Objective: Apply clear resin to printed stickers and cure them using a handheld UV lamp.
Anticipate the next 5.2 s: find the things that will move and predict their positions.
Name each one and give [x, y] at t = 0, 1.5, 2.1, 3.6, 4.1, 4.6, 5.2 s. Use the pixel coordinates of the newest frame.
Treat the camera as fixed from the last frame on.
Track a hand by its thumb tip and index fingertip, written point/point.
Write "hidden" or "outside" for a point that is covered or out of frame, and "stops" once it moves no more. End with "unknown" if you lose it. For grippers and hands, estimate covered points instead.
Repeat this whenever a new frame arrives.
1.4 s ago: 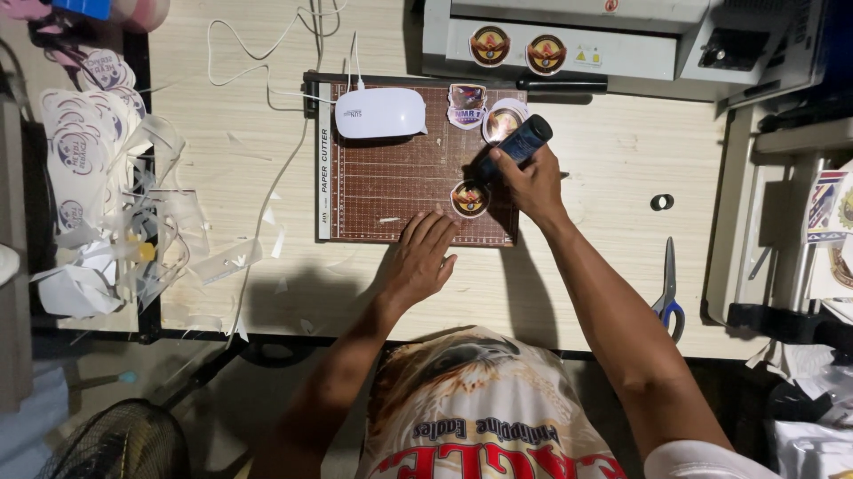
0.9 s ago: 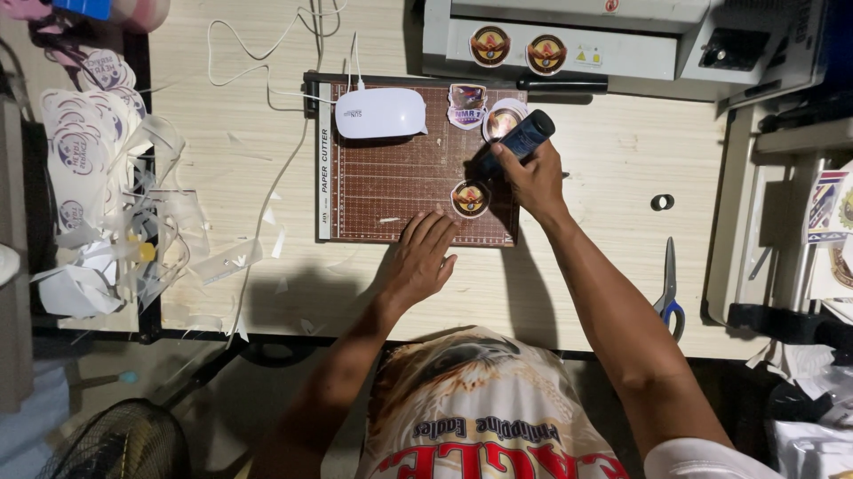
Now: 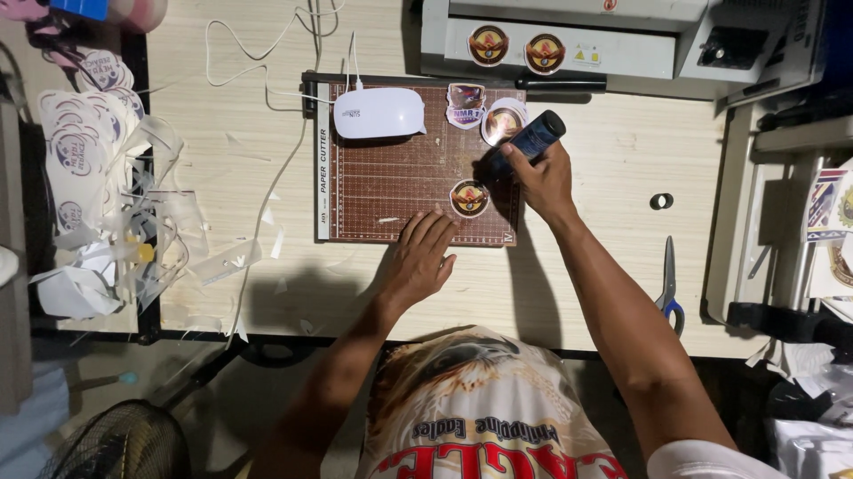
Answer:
dark resin bottle: [524, 145] [535, 151] [536, 152] [512, 152] [537, 164] [615, 183] [618, 177]
right hand: [506, 147]/[516, 152] [516, 153]/[530, 162] [518, 155]/[531, 164] [496, 155]/[503, 159] [547, 149]/[533, 166] [642, 166]/[604, 179] [633, 167]/[602, 178]

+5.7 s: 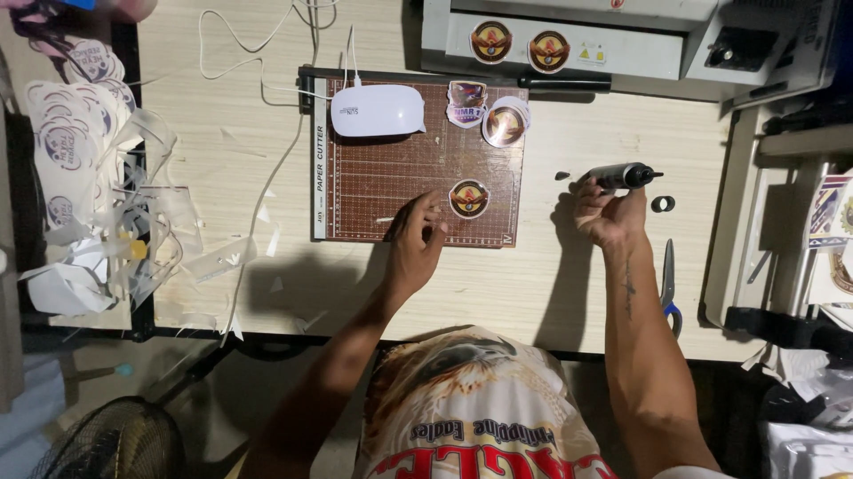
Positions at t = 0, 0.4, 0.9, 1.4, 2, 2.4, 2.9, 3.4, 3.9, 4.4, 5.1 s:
white UV lamp: [377, 110] [377, 110] [377, 110] [377, 110] [377, 110] [377, 110] [377, 110] [377, 110] [374, 118] [372, 138] [373, 152]
round eagle sticker: [468, 200] [468, 200] [468, 200] [468, 200] [446, 197] [418, 189] [387, 169] [378, 163] [368, 165] [368, 165] hidden
left hand: [444, 223]/[434, 192] [448, 214]/[436, 184] [449, 217]/[436, 182] [450, 217]/[437, 182] [431, 210]/[416, 180] [403, 202]/[387, 175] [363, 180]/[353, 159] [354, 169]/[346, 151] [339, 149]/[318, 123] [345, 167]/[324, 140] [360, 187]/[338, 158]
right hand: [637, 168]/[598, 182] [584, 197]/[559, 205] [533, 186]/[509, 182] [531, 183]/[504, 179] [507, 176]/[482, 176] [476, 162]/[451, 165] [443, 143]/[420, 146] [437, 139]/[415, 149] [407, 159]/[415, 78] [401, 165]/[390, 104] [394, 185]/[392, 118]

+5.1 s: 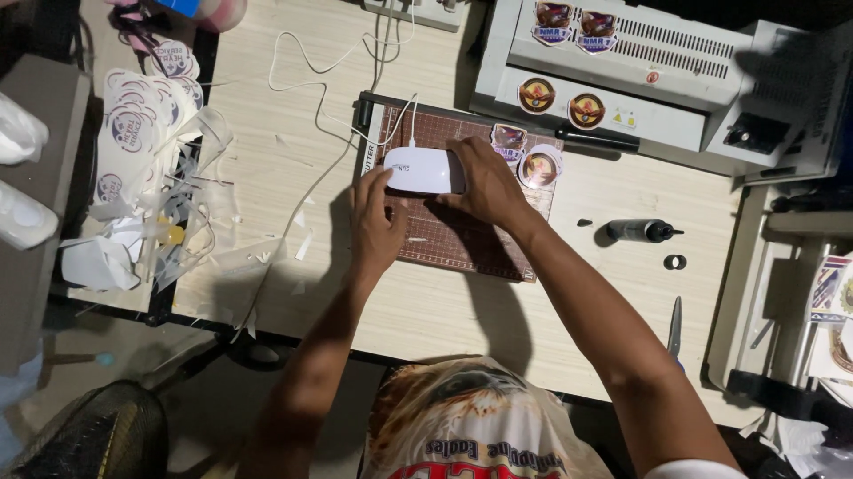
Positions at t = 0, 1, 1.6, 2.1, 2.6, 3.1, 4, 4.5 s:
round eagle sticker: [585, 110] [585, 110] [585, 110] [585, 110] [585, 110] [584, 114] [545, 210] [517, 278]
left hand: [405, 201]/[390, 171] [407, 205]/[394, 177] [407, 208]/[395, 178] [406, 207]/[394, 178] [405, 208]/[392, 178] [431, 256]/[429, 232] [473, 259]/[480, 247] [499, 279]/[508, 275]
right hand: [438, 203]/[448, 142] [440, 207]/[446, 149] [441, 206]/[446, 150] [440, 205]/[446, 148] [451, 178]/[465, 145] [572, 135]/[589, 104] [554, 196]/[551, 182] [544, 294]/[555, 263]

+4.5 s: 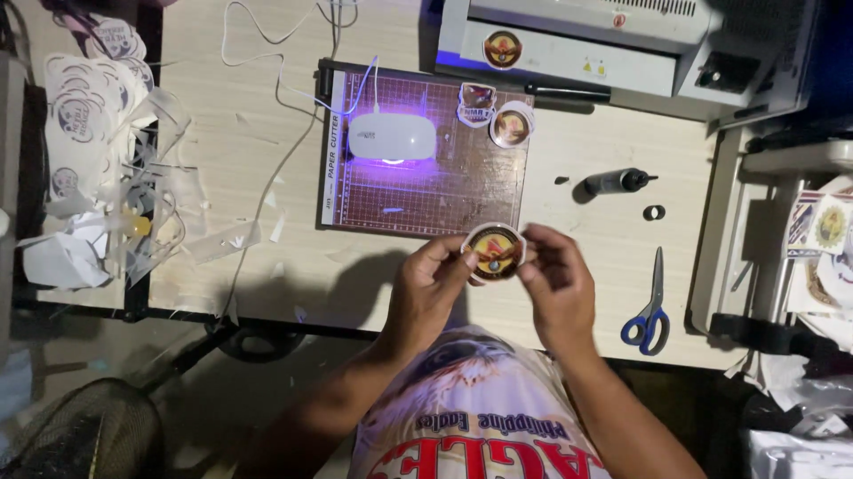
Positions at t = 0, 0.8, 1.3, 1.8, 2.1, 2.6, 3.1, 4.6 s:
round eagle sticker: [493, 253] [517, 300] [514, 297] [510, 289] [507, 267] [503, 262] [519, 178] [572, 56]
round eagle sticker: [501, 49] [501, 49] [501, 49] [501, 49] [501, 49] [501, 49] [501, 49] [461, 214]
left hand: [474, 256]/[484, 251] [481, 294]/[495, 292] [476, 290]/[490, 291] [473, 279]/[491, 283] [471, 263]/[490, 262] [464, 257]/[482, 256] [454, 234]/[462, 227] [453, 204]/[462, 197]
right hand: [522, 267]/[532, 234] [552, 294]/[528, 287] [546, 294]/[523, 289] [545, 289]/[516, 283] [534, 263]/[522, 249] [522, 259]/[516, 241] [533, 178]/[535, 181] [478, 235]/[474, 217]

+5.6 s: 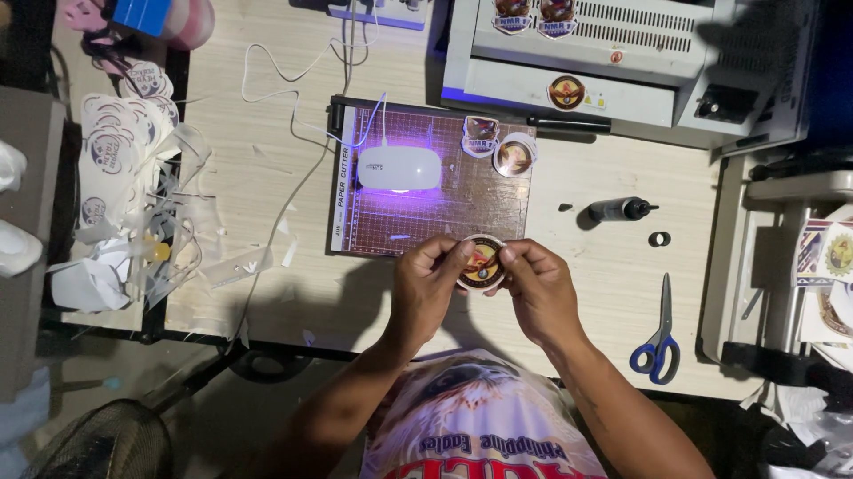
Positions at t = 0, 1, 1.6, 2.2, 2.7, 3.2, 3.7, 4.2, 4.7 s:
round eagle sticker: [481, 262] [484, 261] [483, 241] [528, 95] stops
left hand: [466, 246]/[474, 261] [461, 247]/[478, 252] [449, 239]/[462, 235] [459, 264]/[470, 263] [456, 260]/[466, 258] [453, 257]/[462, 257] [451, 258]/[460, 258] [453, 261]/[462, 261] [437, 263]/[447, 261]
right hand: [508, 252]/[494, 254] [517, 250]/[501, 254] [507, 236]/[499, 231] [539, 94]/[540, 100] [533, 111]/[543, 122] [550, 35]/[591, 15] [553, 65]/[565, 74] [481, 151]/[497, 116] [475, 142]/[487, 122]

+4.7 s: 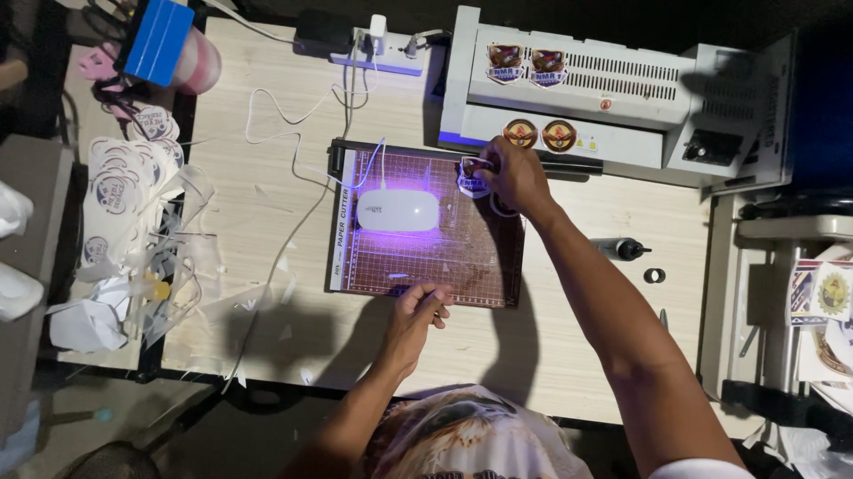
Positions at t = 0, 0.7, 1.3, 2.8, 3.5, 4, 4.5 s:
shield-shaped ENMR sticker: [476, 177] [488, 286] [507, 333] [496, 342] [506, 254] stops
left hand: [440, 293]/[449, 291] [467, 285]/[471, 287] [483, 335]/[490, 330] [473, 327]/[482, 333] [474, 303]/[472, 295] [475, 288]/[478, 275] [476, 291]/[477, 274]
right hand: [476, 175]/[488, 156] [499, 280]/[492, 263] [533, 329]/[522, 334] [520, 343]/[515, 340] [522, 259]/[526, 251] [525, 273]/[529, 260] [601, 274]/[650, 258]

